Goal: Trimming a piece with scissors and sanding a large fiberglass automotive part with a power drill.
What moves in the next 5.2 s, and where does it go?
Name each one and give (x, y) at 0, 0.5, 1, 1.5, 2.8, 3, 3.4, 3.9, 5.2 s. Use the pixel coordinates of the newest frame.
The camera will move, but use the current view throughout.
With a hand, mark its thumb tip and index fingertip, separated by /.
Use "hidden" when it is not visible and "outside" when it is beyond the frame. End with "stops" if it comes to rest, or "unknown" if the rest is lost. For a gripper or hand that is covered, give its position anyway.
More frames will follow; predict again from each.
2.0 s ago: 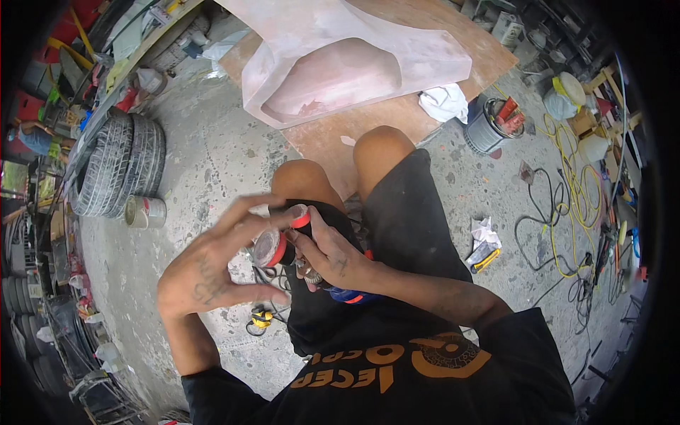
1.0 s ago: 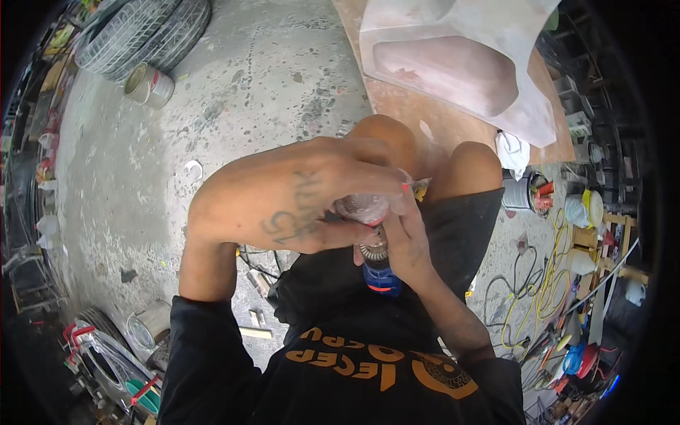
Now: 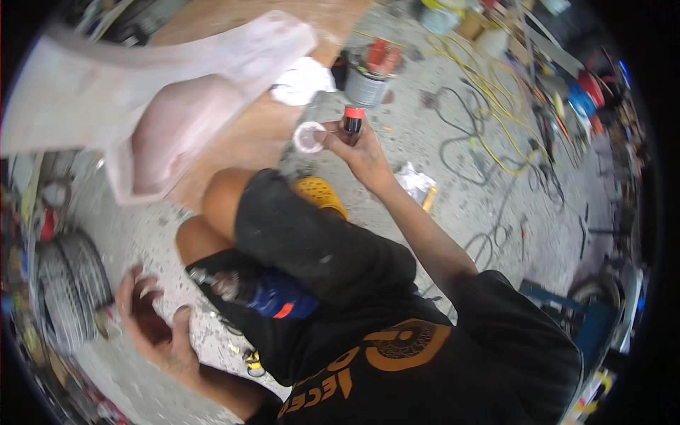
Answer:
blue power drill: (274, 294) (274, 294) (274, 294) (281, 298) (288, 309) (284, 315) (283, 307) (284, 307) (299, 312)
large round sanding pad: (310, 137) (396, 166) stops
small red and black sanding pad: (354, 118) (416, 165) (337, 163) (166, 254) (187, 266) (180, 278) (198, 275) (178, 268) (196, 281)
left hand: (186, 306)/(126, 273) (182, 308)/(161, 290) (199, 286)/(171, 262) (172, 268)/(158, 237) (204, 278)/(180, 256) (198, 284)/(179, 268) (190, 273)/(192, 258) (174, 284)/(166, 248) (202, 301)/(193, 272)
right hand: (323, 135)/(335, 126) (397, 162)/(408, 165) (322, 177)/(317, 161) (216, 282)/(211, 256) (214, 290)/(208, 283) (214, 297)/(205, 287) (222, 288)/(211, 276) (220, 286)/(210, 276) (238, 312)/(238, 295)

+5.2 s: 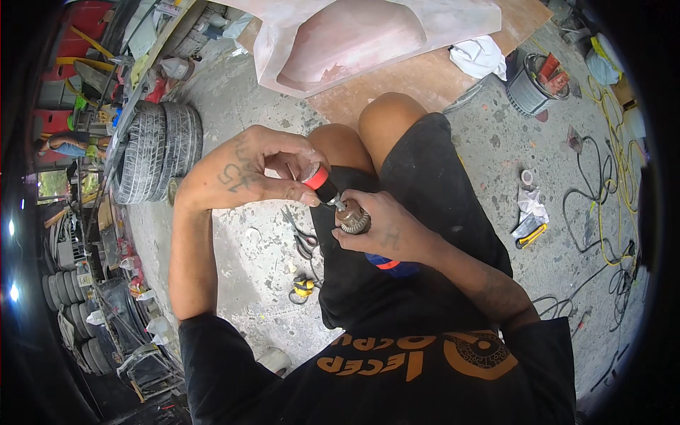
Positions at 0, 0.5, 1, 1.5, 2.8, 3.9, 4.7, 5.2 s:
blue power drill: (389, 263) (390, 265) (393, 264) (392, 264) (367, 224) (338, 43) (359, 27) (358, 26)
small red and black sanding pad: (319, 181) (317, 184) (326, 182) (329, 181) (351, 79) (403, 26) (418, 24) hidden
left hand: (316, 203)/(319, 171) (329, 201)/(300, 193) (317, 216)/(330, 166) (314, 205)/(321, 162) (319, 181)/(297, 115) (327, 84)/(328, 84) (346, 62)/(338, 71) (352, 53)/(344, 63)
right hand: (336, 233)/(344, 217) (339, 238)/(342, 214) (341, 237)/(346, 213) (342, 232)/(349, 217) (348, 169)/(353, 163) (382, 16)/(357, 23) (358, 54)/(408, 16) (396, 18)/(390, 5)

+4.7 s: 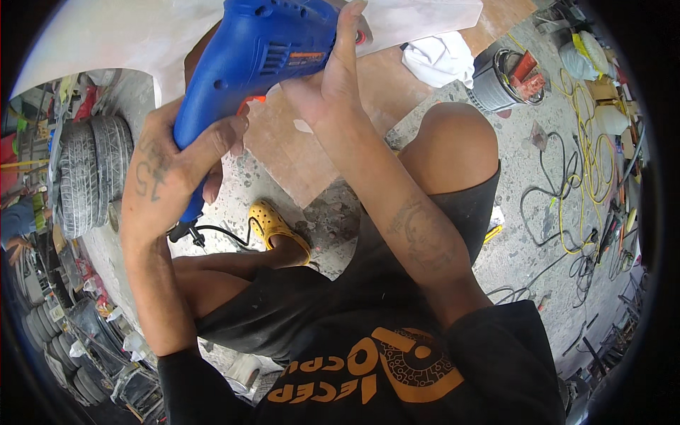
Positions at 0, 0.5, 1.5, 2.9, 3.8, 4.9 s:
left hand: (241, 129)/(238, 129) (247, 117)/(243, 119) (250, 111)/(240, 114) (249, 111)/(243, 121) (244, 108)/(235, 113) (242, 117)/(240, 121)
right hand: (266, 94)/(349, 16) (329, 22)/outside (363, 5)/outside (356, 5)/(300, 0) (343, 2)/outside (355, 5)/(285, 3)

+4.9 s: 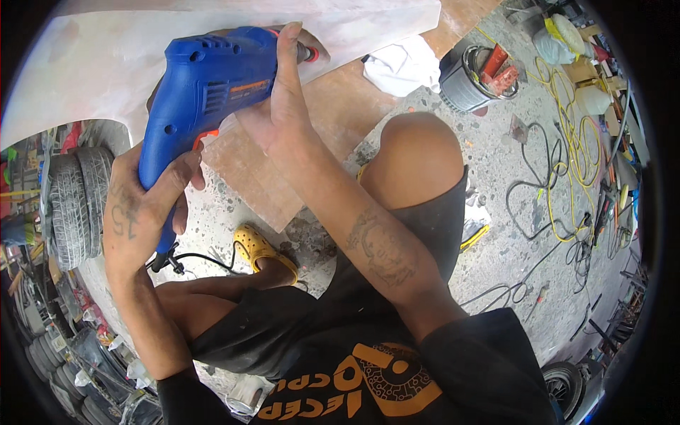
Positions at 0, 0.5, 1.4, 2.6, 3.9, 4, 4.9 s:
blue power drill: (212, 87) (207, 90) (207, 96) (209, 79) (204, 73) (205, 73) (201, 78)
small red and black sanding pad: (310, 54) (300, 68) hidden hidden hidden hidden hidden
left hand: (195, 159)/(200, 159) (193, 154)/(198, 159) (190, 161)/(198, 149) (194, 137)/(170, 127) (188, 131)/(154, 116) stops
right hand: (302, 26)/(236, 33) (224, 129)/(297, 25) (303, 21)/(258, 31) (319, 13)/(260, 17) (326, 11)/(259, 16) (324, 10)/(260, 13) (322, 9)/(267, 14)

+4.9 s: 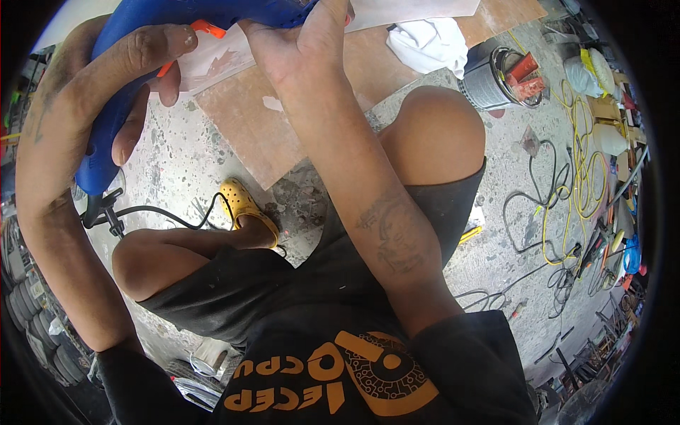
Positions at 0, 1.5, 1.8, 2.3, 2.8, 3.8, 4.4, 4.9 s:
blue power drill: (207, 8) (213, 26) (220, 22) (216, 12) (226, 9) (217, 20) (206, 34) (209, 36)
left hand: (175, 48)/(148, 48) (135, 58)/(103, 39) (140, 50)/(113, 34) (153, 54)/(112, 40) (189, 87)/(171, 57) (198, 70)/(178, 78) (191, 77)/(193, 93) (182, 87)/(195, 93)

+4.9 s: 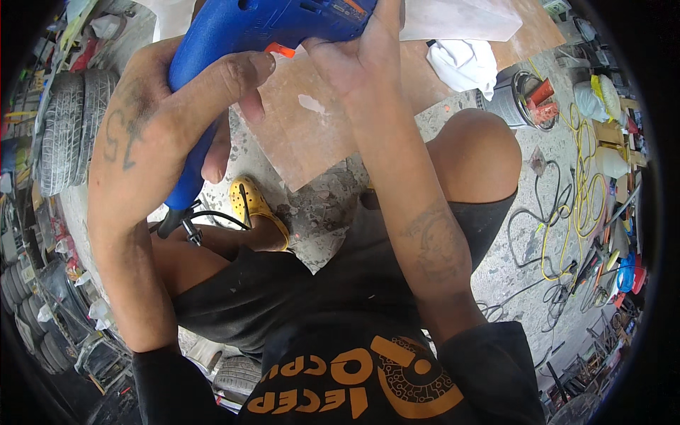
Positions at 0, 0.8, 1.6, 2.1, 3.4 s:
blue power drill: (276, 17) (267, 23) (259, 34) stops
left hand: (264, 63)/(255, 75) (253, 59)/(247, 79) (245, 67)/(248, 83) (247, 65)/(249, 86) (255, 75)/(246, 84)

